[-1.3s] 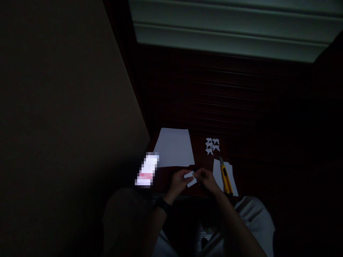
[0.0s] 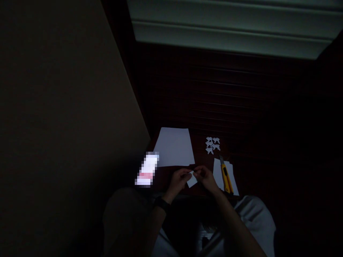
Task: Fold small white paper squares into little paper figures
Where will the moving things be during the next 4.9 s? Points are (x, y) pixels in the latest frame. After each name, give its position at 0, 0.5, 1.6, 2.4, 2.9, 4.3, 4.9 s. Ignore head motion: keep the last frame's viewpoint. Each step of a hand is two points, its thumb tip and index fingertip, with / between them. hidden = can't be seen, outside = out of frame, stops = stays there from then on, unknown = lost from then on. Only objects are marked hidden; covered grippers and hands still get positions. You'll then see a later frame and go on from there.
small folded white paper: (192, 179) (193, 186) stops
left hand: (191, 175)/(192, 172) (193, 176)/(193, 178) stops
right hand: (196, 173)/(196, 170) (195, 179)/(196, 175) (193, 183)/(198, 177) (194, 184)/(198, 178) (193, 183)/(199, 177) (193, 184)/(195, 176) (194, 183)/(196, 175)

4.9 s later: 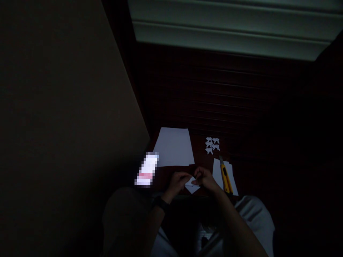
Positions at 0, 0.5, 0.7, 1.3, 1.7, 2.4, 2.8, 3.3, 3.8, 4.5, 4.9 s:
right hand: (194, 183)/(196, 176) (194, 185)/(194, 178) (193, 185)/(194, 176) (194, 180)/(194, 173) (195, 176)/(198, 175) (195, 177)/(197, 177) (195, 178)/(196, 178) (194, 178)/(195, 178) (195, 176)/(196, 176) stops

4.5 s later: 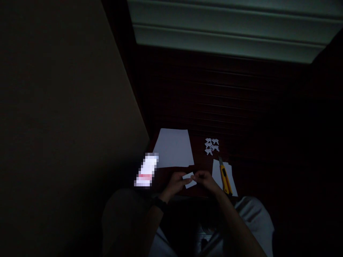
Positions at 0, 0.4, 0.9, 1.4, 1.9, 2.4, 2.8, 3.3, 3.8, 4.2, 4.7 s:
left hand: (192, 179)/(191, 180) (192, 180)/(191, 182) (191, 177)/(191, 175) (191, 178)/(189, 173) (192, 178)/(190, 173) (192, 179)/(190, 176) (192, 178)/(191, 177) (191, 177)/(190, 179) (194, 179)/(194, 177) stops
right hand: (194, 177)/(195, 180) (194, 176)/(196, 180) (194, 175)/(195, 177) (194, 177)/(195, 178) (194, 176)/(196, 178) (196, 177)/(198, 178) (196, 176)/(198, 179) (195, 178)/(197, 181) (196, 174)/(198, 178) (196, 177)/(195, 173) (197, 175)/(194, 171)

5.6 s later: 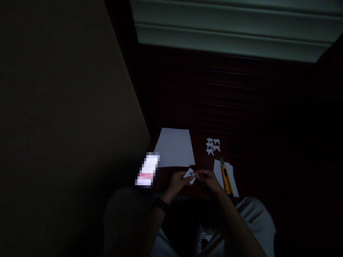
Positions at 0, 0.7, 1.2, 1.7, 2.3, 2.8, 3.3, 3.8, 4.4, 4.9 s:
left hand: (193, 177)/(194, 176) (194, 181)/(194, 180) (194, 182)/(193, 182) (194, 183)/(194, 182) (193, 179)/(193, 170) (192, 178)/(192, 167) (193, 179)/(193, 171) (193, 179)/(193, 171) (193, 179)/(193, 173) (192, 176)/(193, 177)

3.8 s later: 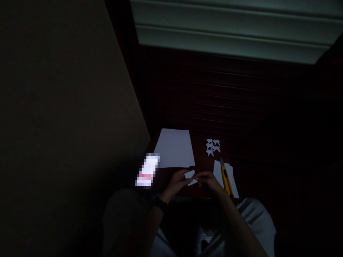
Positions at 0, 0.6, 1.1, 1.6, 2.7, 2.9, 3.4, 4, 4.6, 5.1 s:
small folded white paper: (191, 177) (191, 175) (191, 175) (190, 176) (192, 171) (191, 171) (192, 174) (196, 172) stops
right hand: (198, 179)/(195, 178) (197, 179)/(195, 179) (196, 180)/(194, 180) (196, 176)/(195, 177) (197, 174)/(198, 172) (196, 174)/(197, 172) (196, 177)/(199, 170) (197, 177)/(198, 169) (197, 177)/(197, 165) (196, 177)/(196, 167)

